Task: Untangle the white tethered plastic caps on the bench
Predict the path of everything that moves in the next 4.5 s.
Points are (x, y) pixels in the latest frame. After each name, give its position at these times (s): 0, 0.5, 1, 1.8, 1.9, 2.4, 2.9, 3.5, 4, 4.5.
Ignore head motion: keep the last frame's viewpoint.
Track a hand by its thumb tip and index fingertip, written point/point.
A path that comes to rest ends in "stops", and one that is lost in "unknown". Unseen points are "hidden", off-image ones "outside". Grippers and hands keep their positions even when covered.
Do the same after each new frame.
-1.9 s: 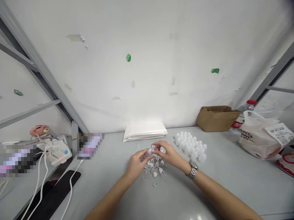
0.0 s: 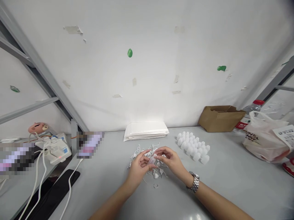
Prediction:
small translucent plastic bottle: (151, 160) (152, 162) (153, 161) (150, 159) (150, 158) (145, 155) (151, 162) (154, 167) (155, 166) (152, 161)
thin white cap tether: (155, 156) (155, 159) (154, 157) (154, 161) (153, 161) (154, 160) (156, 160) (162, 178) (159, 176) (155, 166)
left hand: (155, 165)/(150, 151) (155, 165)/(151, 152) (153, 159)/(153, 148) (151, 157)/(153, 150) (152, 157)/(153, 151) (147, 153)/(146, 150) (153, 162)/(152, 155) (158, 165)/(155, 154) (156, 162)/(156, 153) (154, 158)/(153, 149)
right hand: (156, 157)/(157, 153) (155, 158)/(154, 156) (158, 157)/(154, 160) (161, 161)/(152, 163) (161, 163)/(151, 165) (166, 152)/(166, 154) (156, 157)/(155, 157) (158, 165)/(153, 162) (157, 163)/(153, 165) (157, 156)/(156, 168)

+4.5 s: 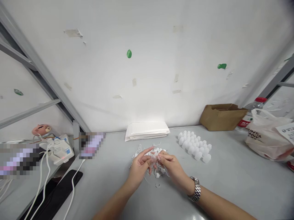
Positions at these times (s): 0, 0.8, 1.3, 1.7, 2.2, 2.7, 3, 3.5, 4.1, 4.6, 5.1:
small translucent plastic bottle: (153, 160) (146, 155) (149, 156) (156, 165) (158, 169) (156, 164) (155, 165) (155, 164) (155, 163) (148, 158) (149, 159)
thin white cap tether: (156, 165) hidden hidden (156, 176) hidden hidden hidden hidden hidden (152, 154) (153, 160)
white needle-tip cap: hidden (166, 156) (170, 152) (159, 157) (162, 162) (161, 161) (159, 162) (159, 159) (158, 161) (146, 150) (146, 150)
left hand: (155, 157)/(154, 148) (149, 154)/(147, 151) (152, 157)/(151, 153) (159, 161)/(159, 158) (159, 162)/(157, 159) (159, 168)/(154, 155) (157, 168)/(155, 154) (156, 167)/(155, 155) (155, 166)/(158, 154) (149, 154)/(150, 152) (150, 154)/(150, 152)
right hand: (158, 156)/(157, 167) (168, 155)/(171, 157) (169, 154)/(169, 152) (160, 157)/(158, 156) (162, 163)/(160, 161) (162, 162)/(160, 161) (160, 160)/(161, 161) (159, 157)/(162, 165) (158, 153)/(163, 167) (159, 163)/(156, 154) (157, 161)/(158, 162)

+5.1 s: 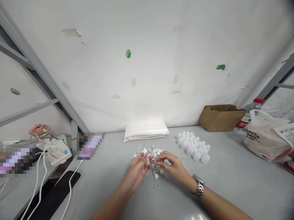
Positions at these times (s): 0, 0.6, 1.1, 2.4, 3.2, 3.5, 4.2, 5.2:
small translucent plastic bottle: (147, 160) (149, 161) (153, 164) (154, 165) (154, 165) (154, 165) (153, 165) (154, 162)
thin white cap tether: (152, 161) (155, 153) (161, 158) (161, 160) (161, 161) (161, 161) (160, 160) (160, 157)
white needle-tip cap: (145, 151) (147, 152) (157, 159) (157, 161) (158, 161) (158, 161) (157, 160) (158, 158)
left hand: (149, 155)/(149, 153) (151, 157)/(151, 156) (159, 166)/(155, 159) (157, 167)/(156, 161) (156, 166)/(157, 164) (155, 165)/(157, 165) (154, 165)/(156, 163) (156, 163)/(156, 159)
right hand: (156, 162)/(157, 163) (162, 153)/(162, 156) (163, 151)/(164, 157) (161, 152)/(162, 156) (163, 153)/(162, 157) (162, 154)/(162, 159) (160, 154)/(161, 157) (162, 150)/(162, 156)

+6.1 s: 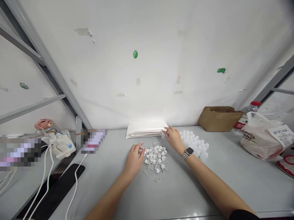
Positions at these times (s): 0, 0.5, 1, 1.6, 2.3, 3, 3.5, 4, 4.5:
small translucent plastic bottle: hidden hidden (184, 145) (169, 150) (145, 149) (151, 155) (153, 156) (153, 157) (151, 158)
left hand: (144, 149)/(144, 144) (145, 152)/(147, 148) (145, 153)/(147, 149) (151, 152)/(151, 147) (149, 148)/(147, 146) (156, 156)/(154, 155) (158, 158)/(156, 157) (156, 159)/(156, 155) (152, 161)/(154, 155)
right hand: (164, 130)/(164, 129) (188, 138)/(186, 141) (186, 140)/(187, 142) (171, 144)/(172, 146) (158, 154)/(159, 154) (160, 147)/(160, 149) (158, 152)/(160, 145) (158, 154)/(155, 153) (158, 159)/(153, 156)

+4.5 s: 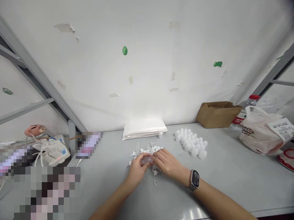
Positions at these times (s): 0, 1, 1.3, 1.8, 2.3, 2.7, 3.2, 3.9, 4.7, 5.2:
thin white cap tether: (154, 155) (153, 154) (153, 161) (151, 160) (154, 158) (153, 156) (153, 157) (152, 157) (151, 158) (153, 156)
left hand: (149, 163)/(151, 156) (153, 156)/(152, 148) (150, 155)/(149, 149) (149, 155)/(151, 151) (150, 156)/(148, 152) (152, 161)/(151, 157) (153, 160)/(146, 148) (149, 157)/(150, 155) (149, 154)/(151, 152) (151, 160)/(152, 153)
right hand: (155, 161)/(150, 158) (154, 154)/(150, 154) (155, 153)/(154, 157) (158, 163)/(150, 162) (160, 157)/(156, 156) (154, 154)/(152, 158) (153, 156)/(150, 158) (154, 156)/(154, 157) (155, 162)/(148, 164) (153, 154)/(151, 158)

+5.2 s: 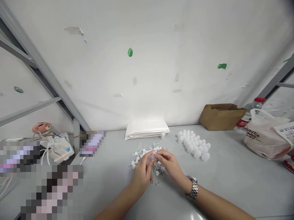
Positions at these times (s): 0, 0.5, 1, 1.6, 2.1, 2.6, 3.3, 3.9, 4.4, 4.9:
left hand: (153, 160)/(154, 154) (152, 162)/(154, 153) (152, 156)/(149, 156) (153, 157)/(151, 156) (152, 156)/(150, 154) (150, 154)/(154, 156) (147, 154)/(151, 151) (149, 155)/(152, 149) (148, 153)/(152, 156) (148, 153)/(151, 161)
right hand: (155, 154)/(154, 159) (153, 159)/(152, 159) (160, 152)/(155, 151) (159, 157)/(153, 155) (159, 156)/(153, 156) (157, 158)/(151, 157) (158, 157)/(152, 155) (157, 165)/(149, 160) (159, 164)/(152, 167) (156, 161)/(153, 164)

